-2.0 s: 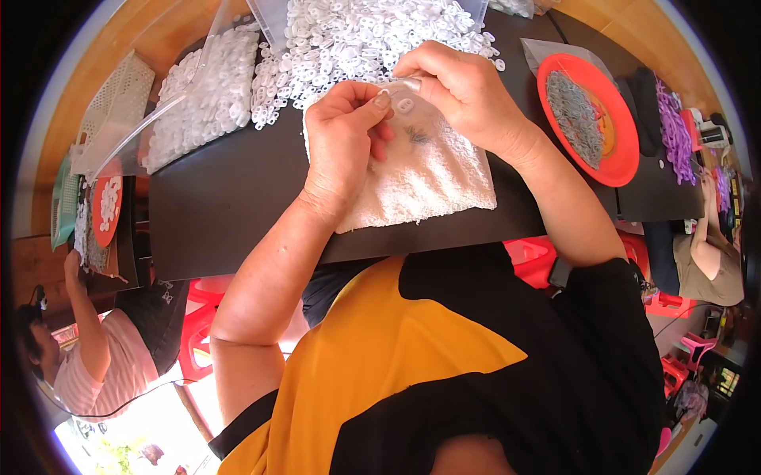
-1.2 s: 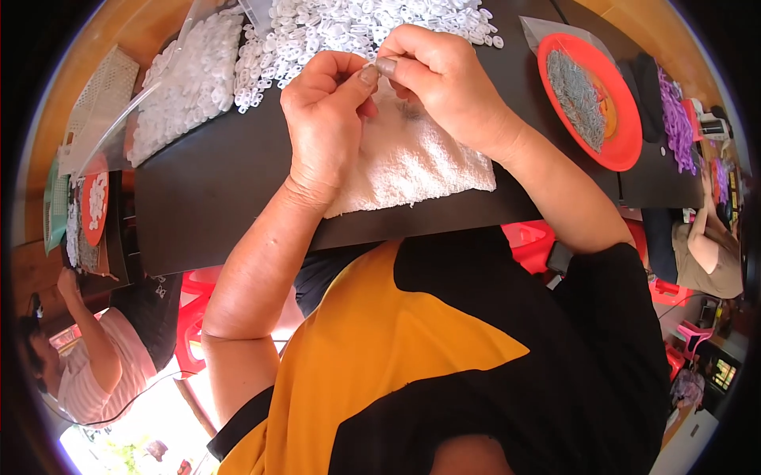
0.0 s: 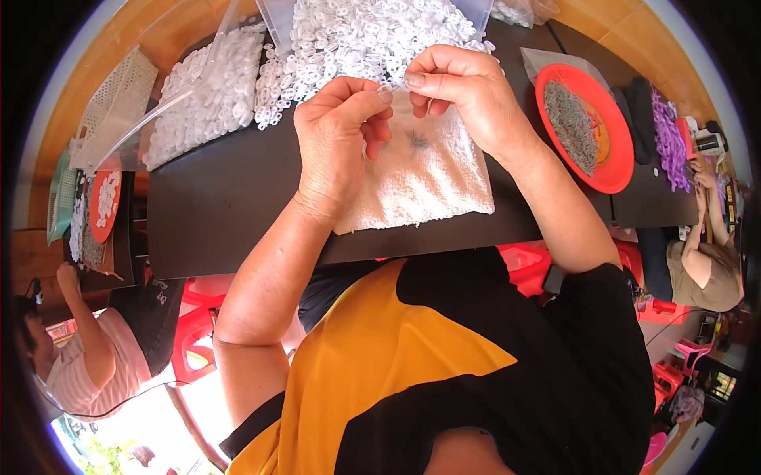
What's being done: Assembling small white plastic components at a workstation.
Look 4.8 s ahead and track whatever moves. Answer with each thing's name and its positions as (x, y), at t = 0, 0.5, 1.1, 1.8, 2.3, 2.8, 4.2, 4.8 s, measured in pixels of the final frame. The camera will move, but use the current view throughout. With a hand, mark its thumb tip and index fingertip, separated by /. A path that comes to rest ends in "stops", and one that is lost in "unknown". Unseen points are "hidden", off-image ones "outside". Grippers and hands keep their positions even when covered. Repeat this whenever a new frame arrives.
small white plastic piece: (384, 89) (403, 96) (407, 110) (402, 103) (403, 108) (404, 111) (389, 114) (323, 58)
small white plastic piece: (402, 80) (403, 83) (406, 100) (399, 95) (399, 100) (400, 107) (387, 112) (320, 55)
left hand: (383, 94)/(384, 95) (406, 99)/(396, 82) (412, 115)/(405, 89) (410, 113)/(400, 81) (416, 120)/(400, 88) (423, 126)/(401, 92) (407, 124)/(392, 98) (321, 61)/(293, 43)
right hand: (414, 79)/(408, 86) (424, 80)/(420, 89) (417, 94)/(415, 107) (412, 86)/(409, 102) (416, 88)/(409, 107) (414, 93)/(411, 117) (407, 99)/(398, 119) (413, 83)/(410, 91)

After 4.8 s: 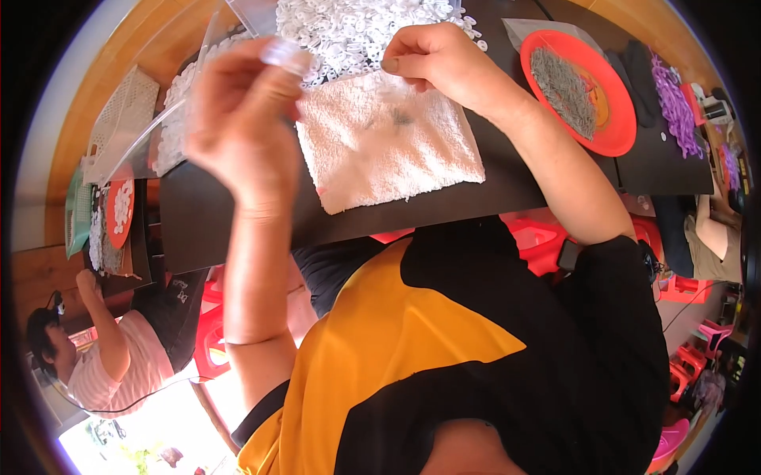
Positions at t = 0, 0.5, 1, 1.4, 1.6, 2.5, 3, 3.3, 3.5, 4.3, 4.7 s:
left hand: (283, 58)/(258, 48) (263, 58)/(252, 45) (366, 97)/(372, 106) (338, 64)/(326, 65) (336, 67)/(324, 65) (337, 79)/(334, 74) (335, 82)/(338, 75) (334, 82)/(338, 75) (335, 84)/(339, 76) (362, 60)/(363, 63) (372, 60)/(374, 58)
right hand: (384, 64)/(385, 73) (382, 101)/(381, 98) (387, 105)/(386, 95) (388, 86)/(390, 88) (387, 94)/(389, 94) (388, 86)/(387, 88) (386, 92)/(384, 93) (384, 94)/(383, 94) (384, 93)/(384, 95) (387, 70)/(383, 72) (389, 60)/(384, 63)

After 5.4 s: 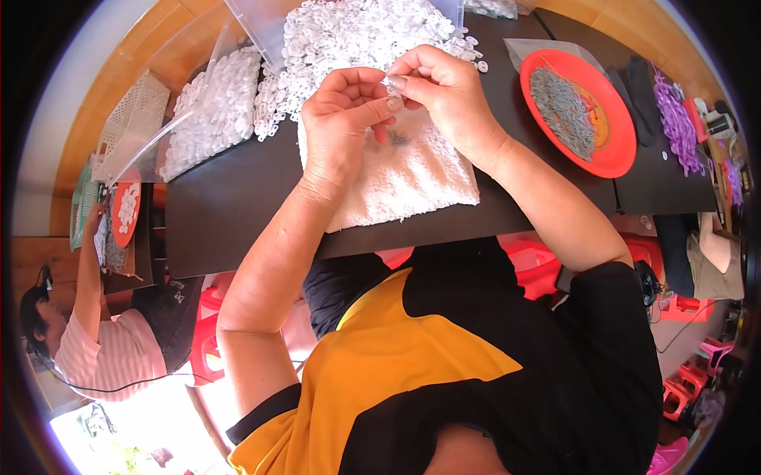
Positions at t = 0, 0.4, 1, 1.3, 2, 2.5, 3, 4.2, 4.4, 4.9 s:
small white plastic piece: (389, 83) (384, 88) (384, 86) (384, 87) (380, 89) (380, 92) (374, 92) (375, 96) stops
left hand: (394, 98)/(380, 77) (392, 105)/(379, 78) (379, 90)/(381, 92) (377, 90)/(382, 87) (373, 93)/(376, 89) (375, 97)/(377, 91) (373, 96)/(375, 93) (375, 98)/(376, 97) (375, 99)/(376, 99) (382, 98)/(383, 103)
right hand: (395, 84)/(393, 83) (399, 89)/(393, 82) (398, 84)/(394, 82) (396, 84)/(391, 81) (400, 88)/(395, 85) (399, 93)/(397, 88) (401, 94)/(390, 89) (400, 103)/(392, 95) stops

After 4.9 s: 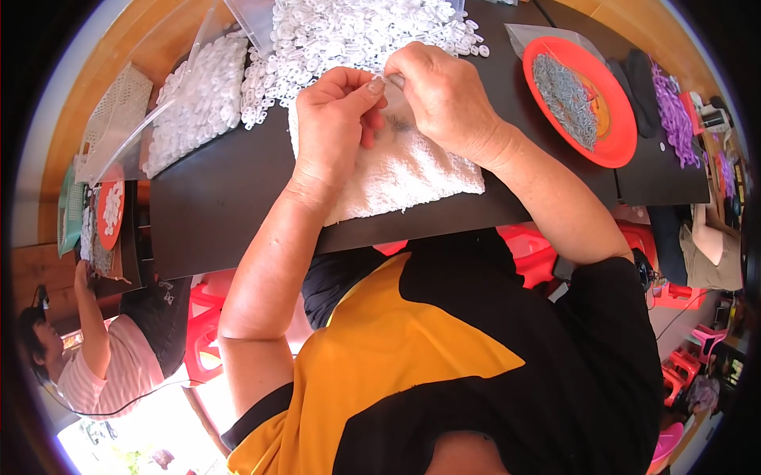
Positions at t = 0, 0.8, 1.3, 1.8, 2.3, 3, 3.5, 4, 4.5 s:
right hand: (404, 87)/(399, 76) (401, 71)/(393, 65) (394, 78)/(388, 77) (397, 67)/(392, 62) (396, 73)/(391, 65) (390, 81)/(387, 84) (398, 69)/(392, 65) (391, 80)/(386, 83) (398, 80)/(392, 75)

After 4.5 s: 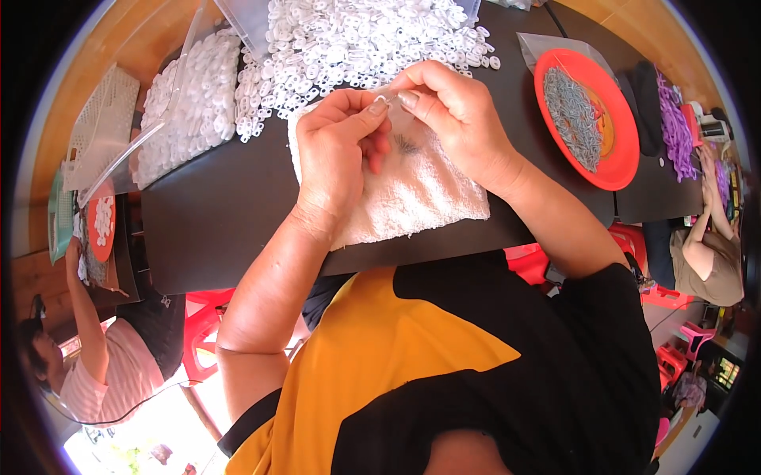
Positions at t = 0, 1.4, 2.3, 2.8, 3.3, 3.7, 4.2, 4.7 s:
small white plastic piece: (382, 101) (377, 91) (379, 92) (378, 94) (379, 97) (384, 98) (401, 109) (400, 118)
small white plastic piece: hidden hidden (402, 70) (397, 79) (390, 84) (386, 91) (399, 99) (394, 109)
left hand: (379, 101)/(382, 108) (371, 95)/(374, 103) (374, 93)/(375, 98) (375, 98)/(375, 99) (374, 99)/(374, 100) (376, 101)/(378, 102) (413, 116)/(394, 87) (422, 130)/(393, 103)
right hand: (407, 96)/(401, 91) (398, 72)/(394, 72) (409, 63)/(398, 67) (407, 80)/(396, 76) (401, 83)/(393, 82) (394, 92)/(387, 89) (415, 87)/(397, 66) (406, 96)/(405, 115)

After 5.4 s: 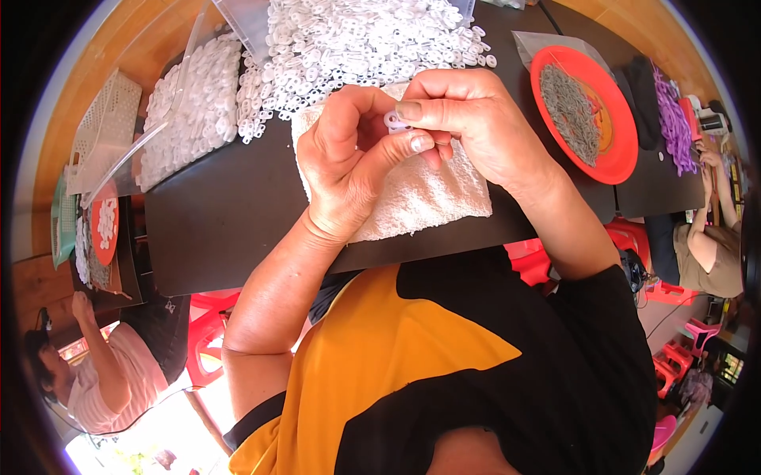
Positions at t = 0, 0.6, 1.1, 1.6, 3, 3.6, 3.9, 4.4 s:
small white plastic piece: (397, 123) (400, 124) (401, 125) (394, 130) hidden (389, 100) (353, 93) (378, 94)
small white plastic piece: (394, 120) (396, 119) (397, 121) (392, 127) hidden (393, 92) (402, 99) (415, 110)
left hand: (424, 136)/(394, 109) (424, 138)/(395, 117) (425, 140)/(398, 121) (422, 146)/(394, 129) (396, 105)/(385, 98) (383, 102)/(390, 104) (346, 100)/(357, 101) (369, 95)/(374, 103)
right hand: (404, 105)/(411, 132) (407, 104)/(411, 127) (409, 106)/(407, 125) (402, 118)/(411, 135) (413, 82)/(412, 94) (397, 97)/(394, 96) (418, 87)/(415, 89) (419, 83)/(406, 74)

